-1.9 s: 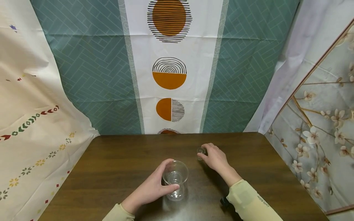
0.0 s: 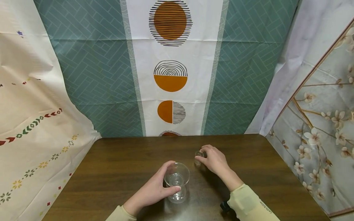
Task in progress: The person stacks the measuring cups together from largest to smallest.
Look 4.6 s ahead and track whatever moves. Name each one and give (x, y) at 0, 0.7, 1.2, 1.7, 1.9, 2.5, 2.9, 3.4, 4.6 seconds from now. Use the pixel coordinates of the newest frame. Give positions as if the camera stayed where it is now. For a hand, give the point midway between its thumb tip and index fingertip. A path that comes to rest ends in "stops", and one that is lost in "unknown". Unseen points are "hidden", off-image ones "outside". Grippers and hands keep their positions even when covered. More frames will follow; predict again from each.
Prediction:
right hand: (197, 156) (196, 157) (196, 158) (195, 159) (195, 159) (194, 159) (192, 160) stops

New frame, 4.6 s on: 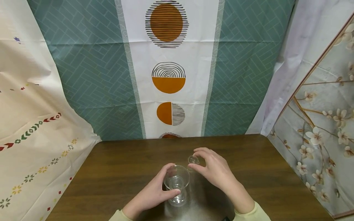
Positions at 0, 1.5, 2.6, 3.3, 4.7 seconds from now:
small clear glass measuring cup: (193, 164) (182, 169) (178, 178) (178, 178) (181, 177)
right hand: (190, 162) (178, 170) (174, 179) (175, 180) (178, 178)

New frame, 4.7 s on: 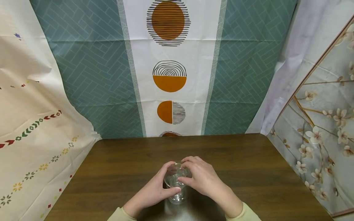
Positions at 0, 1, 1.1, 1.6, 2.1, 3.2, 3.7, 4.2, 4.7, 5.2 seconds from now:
small clear glass measuring cup: (181, 175) (178, 176) (178, 176) (178, 177) (178, 178) (177, 178) (177, 179) (177, 179) (177, 181) (177, 184)
right hand: (178, 176) (175, 177) (175, 178) (176, 182) (175, 182) (175, 182) (175, 182) (174, 178) (175, 178) (175, 182)

